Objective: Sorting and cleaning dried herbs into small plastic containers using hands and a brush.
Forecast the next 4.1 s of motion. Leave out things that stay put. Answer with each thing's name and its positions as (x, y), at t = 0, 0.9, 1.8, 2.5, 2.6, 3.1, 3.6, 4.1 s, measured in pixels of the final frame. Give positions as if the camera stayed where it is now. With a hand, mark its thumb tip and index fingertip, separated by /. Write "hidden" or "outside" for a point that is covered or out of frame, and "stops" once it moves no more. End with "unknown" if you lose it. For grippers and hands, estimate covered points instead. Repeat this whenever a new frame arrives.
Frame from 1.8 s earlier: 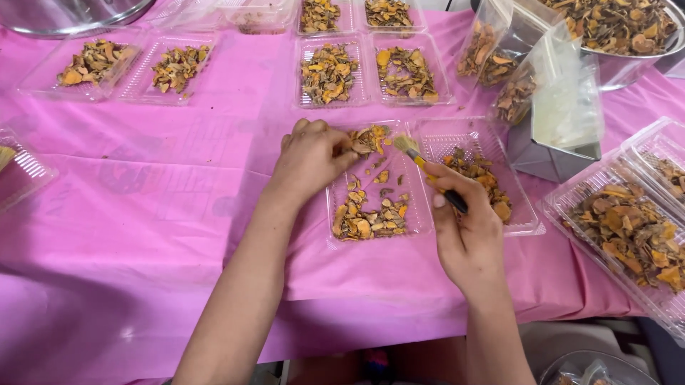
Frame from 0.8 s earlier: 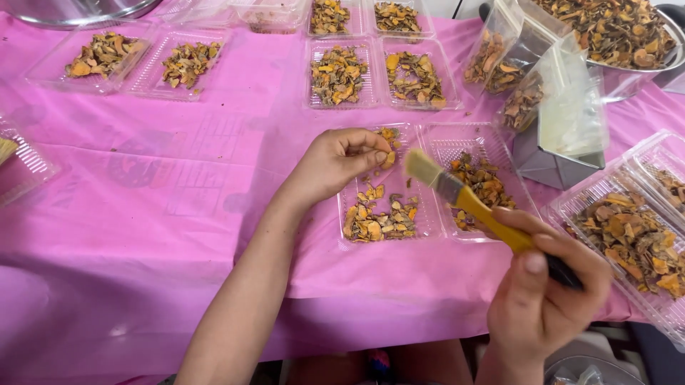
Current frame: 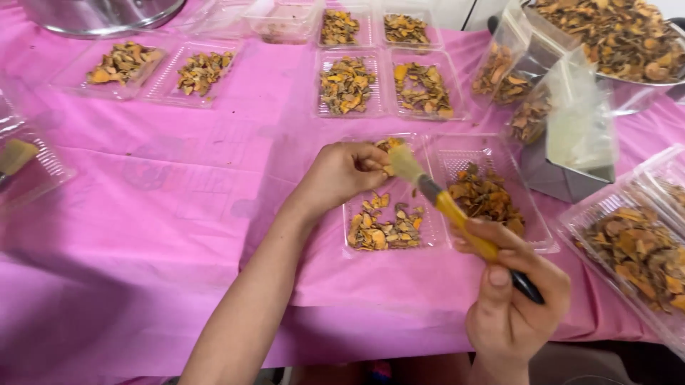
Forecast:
yellow-handled brush: (460, 219) (490, 227) (469, 236) (470, 234) (470, 235) (458, 235) (450, 237) (467, 249)
small dried herb slice: hidden (379, 201) (390, 168) (365, 155) hidden hidden hidden hidden
left hand: (384, 179)/(393, 166) (382, 214)/(371, 207) (382, 175)/(394, 148) (380, 166)/(371, 143) (381, 186)/(375, 165) (392, 172)/(398, 166) (385, 162)/(392, 156) (354, 146)/(359, 140)
right hand: (487, 266)/(492, 249) (528, 258)/(536, 248) (502, 284)/(514, 266) (505, 273)/(514, 260) (503, 274)/(513, 261) (488, 290)/(496, 270) (477, 278)/(487, 262) (506, 287)/(513, 271)

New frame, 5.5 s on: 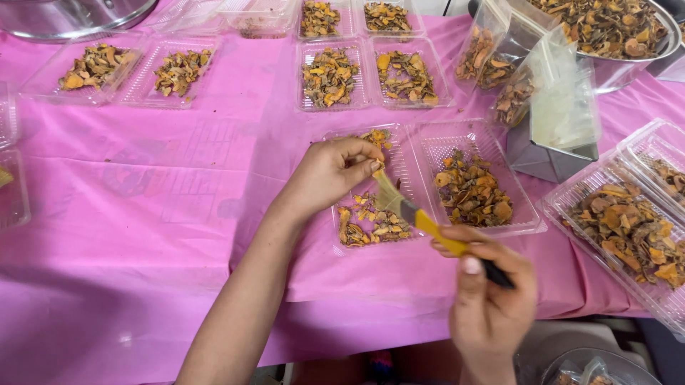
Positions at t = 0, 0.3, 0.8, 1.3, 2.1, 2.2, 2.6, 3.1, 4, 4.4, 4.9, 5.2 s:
yellow-handled brush: (439, 230) (432, 223) (458, 218) (503, 224) (453, 224) (457, 214) (474, 218) (503, 226) (512, 232) (440, 230) (470, 212) (449, 206)
small dried herb slice: (379, 169) (378, 161) (362, 132) hidden hidden hidden hidden hidden hidden hidden hidden hidden
pale orange dried herb slice: hidden hidden hidden hidden (381, 164) (387, 163) (368, 137) hidden hidden hidden hidden hidden
long dried herb slice: hidden hidden hidden hidden hidden hidden hidden hidden (387, 176) (391, 157) (388, 144) (358, 123)
left hand: (373, 164)/(384, 161) (372, 168)/(384, 164) (357, 137)/(361, 128) (385, 201)/(372, 187) (384, 164)/(390, 162) (381, 161)/(387, 156) (360, 139)/(365, 132) (352, 179)/(342, 176) (383, 169)/(394, 170) (385, 151)/(396, 132) (386, 136)/(396, 113) (352, 119)/(364, 98)
right hand: (468, 264)/(475, 249) (467, 268)/(471, 248) (488, 256)/(495, 240) (544, 265)/(554, 248) (497, 266)/(504, 248) (491, 251)/(496, 236) (500, 241)/(507, 227) (544, 255)/(551, 240) (550, 267)/(558, 252) (466, 251)/(475, 239) (492, 253)/(506, 238) (462, 233)/(473, 223)

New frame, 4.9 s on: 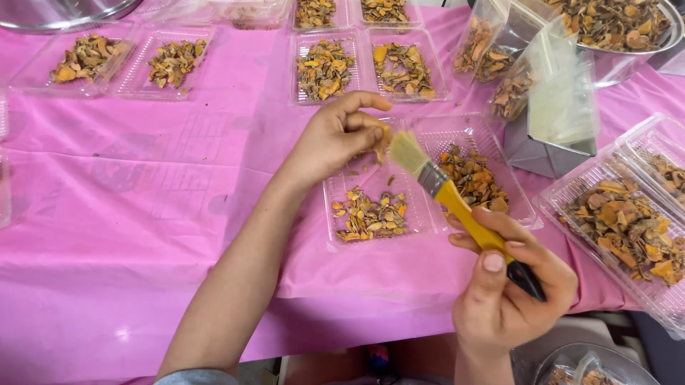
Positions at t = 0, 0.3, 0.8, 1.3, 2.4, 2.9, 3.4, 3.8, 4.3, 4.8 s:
yellow-handled brush: (462, 211) (442, 204) (402, 186) (472, 210) (461, 228) (451, 231) (487, 224) (466, 237) (473, 230) (497, 235)
long dried herb slice: (382, 141) (353, 119) (349, 131) hidden hidden hidden hidden hidden hidden hidden
small dried herb slice: hidden hidden hidden hidden (387, 165) (387, 146) hidden hidden hidden hidden
left hand: (380, 133)/(391, 110) (346, 115)/(358, 94) (335, 128)/(341, 117) (364, 223)/(370, 202) (385, 171)/(400, 151) (379, 149)/(393, 136) (378, 204)/(378, 187) (399, 169)/(395, 174) (361, 129)/(359, 128) (359, 207)/(357, 200)
right hand: (484, 252)/(499, 238) (454, 232)/(466, 222) (423, 213)/(426, 202) (500, 237)/(509, 222) (499, 277)/(513, 262) (488, 263)/(494, 248) (523, 259)/(533, 247) (503, 268)/(517, 256) (505, 263)/(517, 250) (534, 269)/(547, 257)

